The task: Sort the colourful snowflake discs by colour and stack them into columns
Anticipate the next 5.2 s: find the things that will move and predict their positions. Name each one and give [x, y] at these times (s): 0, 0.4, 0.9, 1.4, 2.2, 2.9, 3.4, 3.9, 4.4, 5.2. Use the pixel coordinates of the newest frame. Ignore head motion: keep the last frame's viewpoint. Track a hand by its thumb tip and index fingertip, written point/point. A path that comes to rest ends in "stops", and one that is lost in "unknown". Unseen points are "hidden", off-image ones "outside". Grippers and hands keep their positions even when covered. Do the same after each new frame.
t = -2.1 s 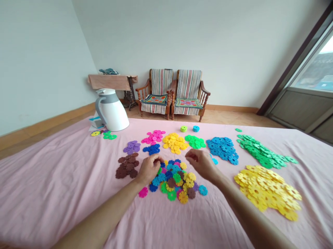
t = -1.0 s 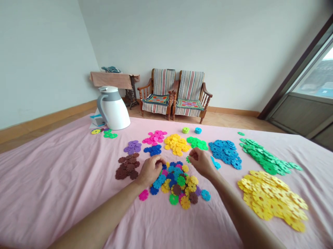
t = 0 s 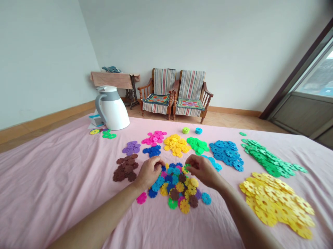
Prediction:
green snowflake disc: hidden hidden hidden hidden [175, 176] [172, 173] [199, 152] hidden hidden hidden
right hand: [189, 169]/[188, 169] [203, 151]/[201, 149] [186, 184]/[188, 178] [189, 171]/[186, 172] [184, 179]/[176, 176] [174, 176]/[170, 173] [204, 151]/[201, 151] [184, 173]/[179, 172] [184, 171]/[183, 171] [176, 205]/[170, 196]

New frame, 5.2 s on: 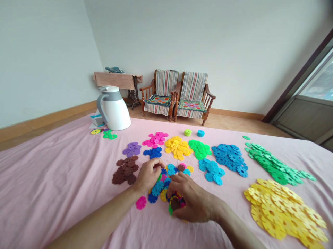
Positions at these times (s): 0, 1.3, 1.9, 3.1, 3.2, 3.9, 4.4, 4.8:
brown snowflake disc: [181, 167] [180, 170] [172, 172] [135, 157] [135, 160] hidden hidden hidden
left hand: [160, 167]/[165, 169] [159, 170]/[166, 171] [168, 171]/[170, 173] [129, 156]/[137, 157] [129, 157]/[136, 158] [129, 154]/[137, 152] [159, 181]/[162, 176] [156, 177]/[156, 178]
right hand: [177, 212]/[171, 202] [183, 173]/[180, 170] [180, 174]/[177, 173] [190, 167]/[187, 168] stops

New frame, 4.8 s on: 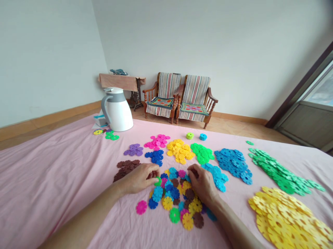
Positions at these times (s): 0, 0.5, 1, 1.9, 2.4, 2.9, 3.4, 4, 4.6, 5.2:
green snowflake disc: [158, 182] [170, 180] [201, 161] hidden hidden hidden hidden hidden hidden hidden
light blue snowflake disc: hidden hidden [187, 179] [196, 175] hidden hidden hidden hidden hidden hidden
brown snowflake disc: hidden hidden [189, 194] [189, 194] [189, 194] [189, 194] [189, 194] [189, 194] [189, 190] [172, 183]
left hand: [158, 180]/[158, 181] [168, 179]/[168, 180] [165, 173]/[166, 176] [163, 173]/[164, 176] [164, 172]/[164, 176] [164, 172]/[164, 176] [164, 172]/[165, 176] [163, 172]/[164, 177] [163, 172]/[164, 176] [169, 183]/[170, 183]
right hand: [191, 171]/[189, 174] [176, 182]/[176, 184] [202, 160]/[200, 160] [198, 170]/[195, 172] [198, 171]/[196, 172] [186, 179]/[184, 175] [184, 179]/[183, 175] [213, 166]/[212, 168] [195, 195]/[192, 192] [176, 188]/[175, 183]

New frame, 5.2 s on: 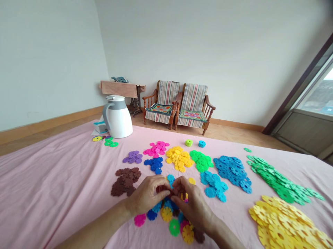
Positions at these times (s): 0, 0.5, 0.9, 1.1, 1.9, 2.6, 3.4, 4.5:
dark blue snowflake disc: hidden [164, 184] [164, 184] [164, 184] [152, 166] hidden hidden hidden
dark blue snowflake disc: hidden [180, 182] [180, 182] [180, 182] [180, 182] [183, 183] [155, 169] hidden
left hand: [169, 191]/[170, 192] [138, 173]/[140, 176] [154, 176]/[160, 178] [161, 187]/[171, 184] [152, 170]/[155, 163] [163, 183]/[167, 185] [158, 171]/[157, 174] [169, 188]/[174, 189]
right hand: [176, 197]/[175, 192] [187, 182]/[185, 179] [186, 183]/[183, 185] [186, 183]/[184, 187] [186, 184]/[183, 187] [184, 186]/[183, 183] [182, 183]/[180, 182] [178, 187]/[176, 182]

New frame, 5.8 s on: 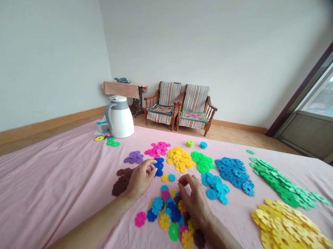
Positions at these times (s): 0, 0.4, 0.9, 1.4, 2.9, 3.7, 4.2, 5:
dark blue snowflake disc: hidden [171, 206] [175, 199] [173, 193] hidden hidden hidden hidden
yellow snowflake disc: [165, 178] [165, 178] [165, 178] [165, 178] [165, 178] [165, 178] [166, 181] [167, 185]
left hand: [156, 169]/[158, 164] [161, 178]/[165, 180] [164, 182]/[168, 185] [171, 203]/[173, 192] [169, 199]/[174, 189] [163, 185]/[168, 187] [164, 184]/[174, 180] [168, 187]/[170, 188]
right hand: [182, 185]/[180, 187] [175, 212]/[172, 202] [179, 200]/[178, 200] [178, 190]/[180, 195] [179, 184]/[179, 189] [181, 187]/[181, 192] stops

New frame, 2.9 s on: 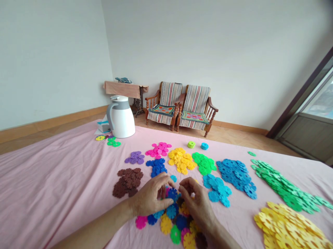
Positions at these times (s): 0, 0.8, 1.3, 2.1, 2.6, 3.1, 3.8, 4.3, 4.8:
yellow snowflake disc: [167, 179] [167, 179] [168, 182] [169, 187] [174, 189] [184, 169] hidden hidden hidden
left hand: [171, 201]/[175, 190] [164, 186]/[169, 189] [165, 186]/[175, 181] [170, 188]/[171, 189] [171, 184]/[173, 190] [165, 181]/[164, 188] stops
right hand: [180, 186]/[181, 191] [182, 188]/[182, 194] [182, 188]/[181, 193] [181, 189]/[180, 194] [178, 191]/[177, 193] [184, 169]/[184, 168] [177, 181]/[176, 179] [209, 174]/[208, 176] [174, 202]/[173, 199]

